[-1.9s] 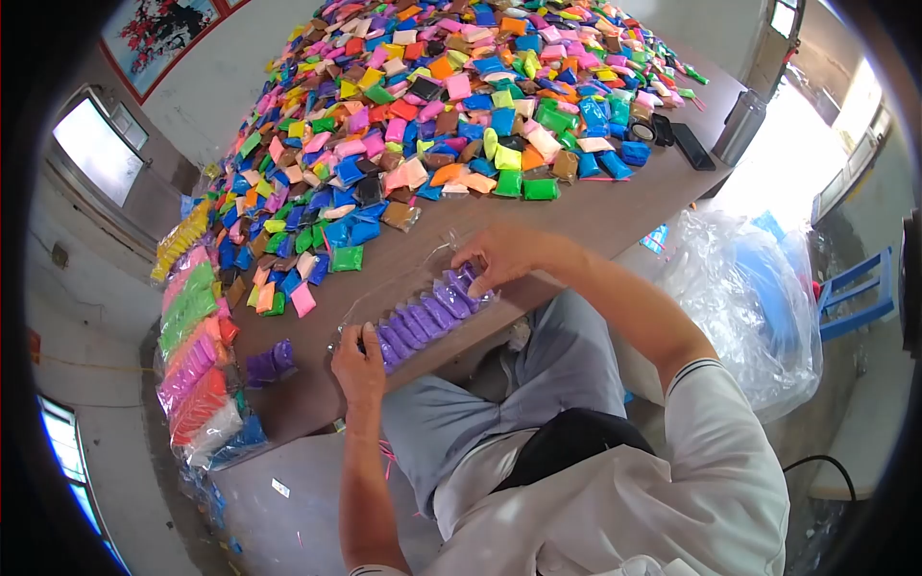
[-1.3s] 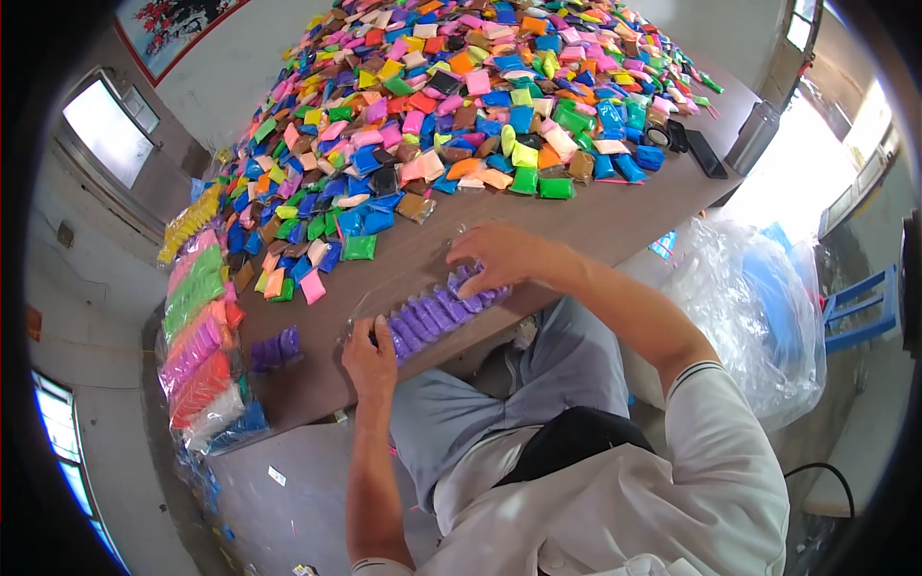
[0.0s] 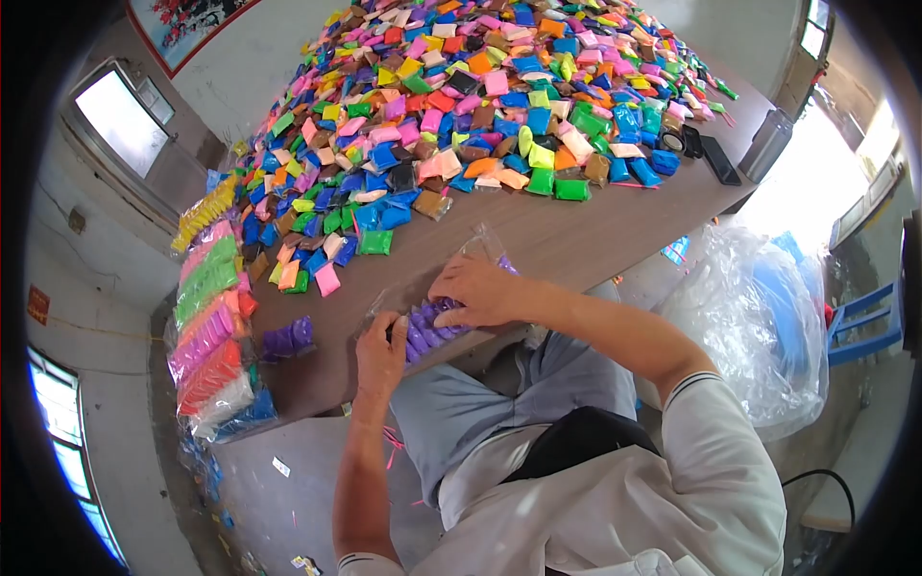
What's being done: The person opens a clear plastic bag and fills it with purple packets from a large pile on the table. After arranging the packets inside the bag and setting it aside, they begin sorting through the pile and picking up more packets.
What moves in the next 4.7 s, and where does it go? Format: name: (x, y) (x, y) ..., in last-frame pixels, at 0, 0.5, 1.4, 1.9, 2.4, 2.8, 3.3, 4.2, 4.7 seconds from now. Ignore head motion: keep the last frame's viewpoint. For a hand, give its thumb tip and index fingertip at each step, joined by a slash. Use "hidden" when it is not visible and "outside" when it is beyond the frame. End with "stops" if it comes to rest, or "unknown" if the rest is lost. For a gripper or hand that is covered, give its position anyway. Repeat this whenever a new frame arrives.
left hand: (404, 320)/(398, 321) (398, 315)/(392, 325) (401, 319)/(396, 324) (403, 319)/(398, 324) (405, 320)/(399, 326) (405, 321)/(400, 325) (407, 319)/(401, 324) (408, 331)/(404, 329) (333, 338)/(348, 346)
right hand: (440, 321)/(444, 300) (433, 312)/(437, 298) (490, 286)/(476, 255) (485, 300)/(474, 282) (436, 270)/(434, 248) (423, 294)/(420, 284) (425, 310)/(419, 302) (440, 321)/(437, 317) (445, 326)/(434, 325)

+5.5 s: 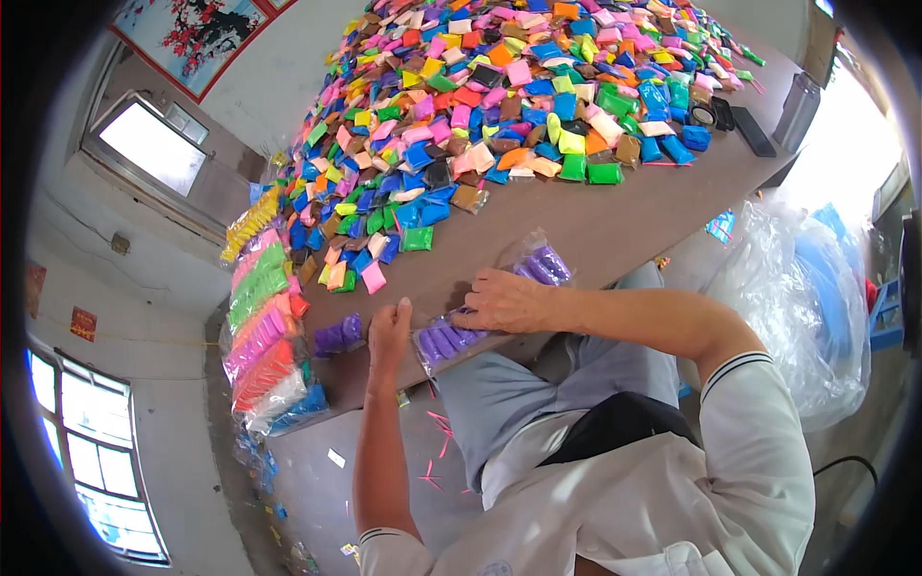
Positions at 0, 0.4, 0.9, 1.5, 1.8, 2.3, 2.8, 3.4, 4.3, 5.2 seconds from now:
clear bag of purple packets: (493, 305) (496, 305) (491, 305) (492, 306) (495, 303) (489, 303) (497, 300) (482, 307) (477, 289) (489, 258)
left hand: (406, 303)/(404, 318) (397, 313)/(407, 321) (415, 340)/(411, 340) (422, 343)/(421, 344) (422, 343)/(421, 344) (423, 344)/(423, 352) (425, 343)/(425, 350) (426, 345)/(425, 351) (381, 352)/(401, 346) (400, 351)/(415, 350)
right hand: (481, 320)/(465, 318) (483, 320)/(466, 317) (484, 320)/(459, 318) (518, 327)/(506, 314) (562, 222)/(577, 234) (546, 236)/(552, 248) (573, 234)/(578, 216) (516, 323)/(502, 275) (488, 303)/(475, 284) (487, 288)/(469, 242)

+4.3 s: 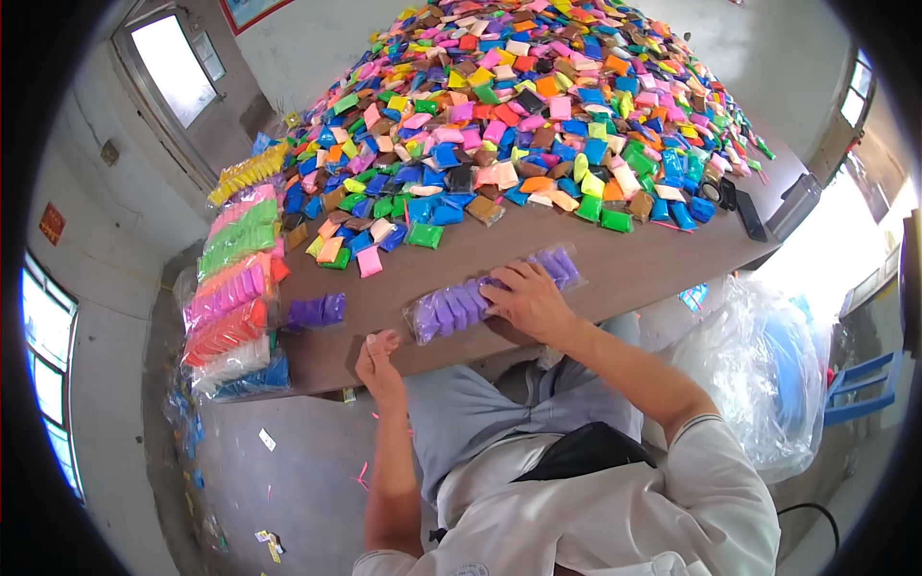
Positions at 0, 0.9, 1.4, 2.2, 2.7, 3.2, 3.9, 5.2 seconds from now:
clear bag of purple packets: (494, 295) (508, 269) (506, 272) (485, 260) (342, 176) (248, 176) (225, 197) (236, 197)
left hand: (370, 338)/(390, 337) (391, 341)/(403, 344) (421, 350)/(417, 353) (420, 311)/(415, 323) (494, 291)/(490, 294) (490, 287)/(488, 291) (480, 268)/(486, 273) (439, 266)/(453, 253)
right hand: (493, 312)/(486, 291) (493, 299)/(485, 250) (531, 299)/(503, 252) (510, 281)/(496, 240) (374, 194)/(379, 157) (263, 180)/(259, 158) (253, 202)/(247, 186) (256, 200)/(251, 192)

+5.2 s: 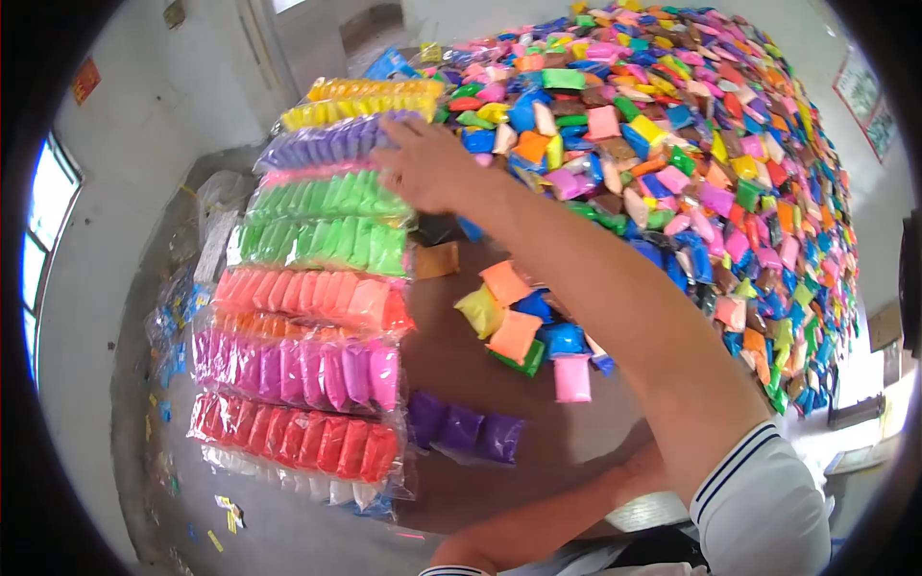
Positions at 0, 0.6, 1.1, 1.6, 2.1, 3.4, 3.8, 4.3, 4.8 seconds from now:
left hand: (695, 458)/(708, 442) (706, 466)/(697, 458) (693, 443)/(683, 442) (693, 440)/(681, 446) (689, 437)/(679, 439) (696, 428)/(678, 428) (703, 434)/(691, 420) (703, 433)/(686, 425) (697, 441)/(687, 426)
right hand: (389, 174)/(379, 150) (719, 440)/(724, 437) (721, 447)/(725, 443) (726, 451)/(726, 447) (770, 379)/(772, 380) (710, 425)/(710, 408) (712, 421)/(700, 409) (713, 423)/(699, 417) (710, 427)/(698, 420)

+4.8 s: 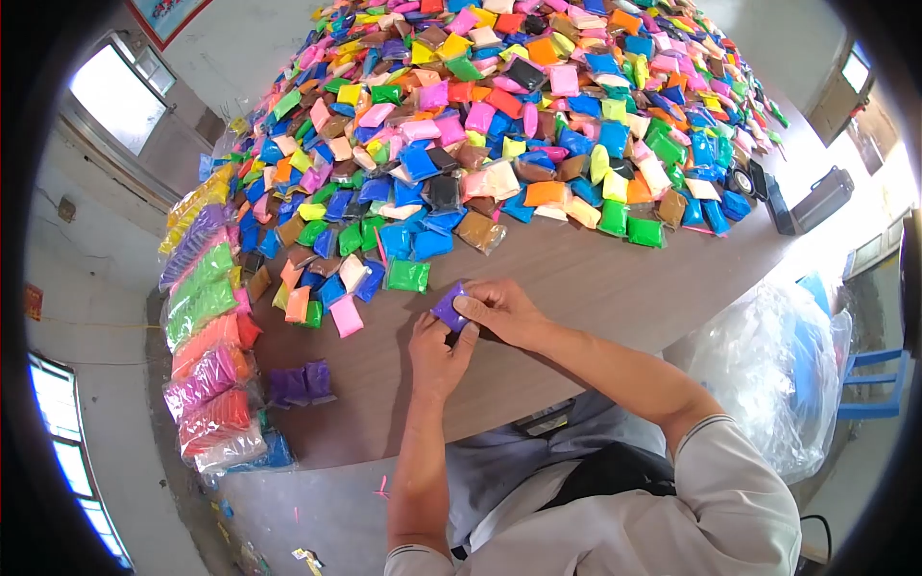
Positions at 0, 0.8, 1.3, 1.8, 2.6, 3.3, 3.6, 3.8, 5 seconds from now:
purple packet: (454, 308) (484, 261) (368, 352) (352, 369) (335, 379) (344, 375) stops
dark blue packet: hidden hidden hidden hidden hidden hidden (667, 101) (670, 100) (682, 141)
left hand: (476, 325)/(462, 315) (468, 321)/(464, 326) (474, 327)/(466, 328) (480, 328)/(468, 330) (483, 330)/(472, 335) stops
right hand: (458, 308)/(449, 305) (490, 264)/(489, 265) (355, 354)/(347, 329) (339, 376)/(335, 359) (352, 376)/(360, 369) (668, 171)/(674, 162) (670, 110)/(680, 100) (685, 103)/(683, 103) (695, 153)/(695, 149)

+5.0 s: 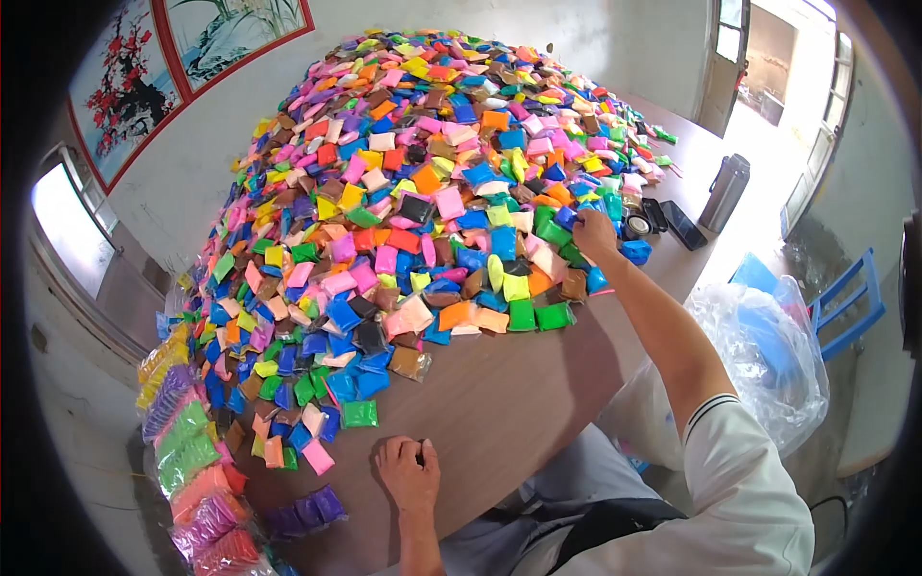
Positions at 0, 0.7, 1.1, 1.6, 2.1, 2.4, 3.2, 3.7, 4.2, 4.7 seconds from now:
handful of purple packets: hidden hidden hidden hidden hidden hidden (315, 176) (296, 207) (373, 340) (415, 400)
left hand: (428, 446)/(421, 454) (431, 442)/(424, 449) (431, 445)/(423, 452) (430, 446)/(421, 450) (430, 395)/(426, 411) (432, 394)/(424, 409) (428, 394)/(421, 410) (423, 396)/(417, 413) (420, 390)/(420, 407) (407, 409)/(415, 416)
right hand: (581, 224)/(581, 220) (456, 398)/(461, 390) (460, 396)/(463, 389) (457, 394)/(462, 387) (388, 254)/(385, 244) (335, 191)/(338, 187) (321, 172)/(325, 165) (309, 210)/(284, 199) (381, 342)/(379, 326) (420, 405)/(418, 399)

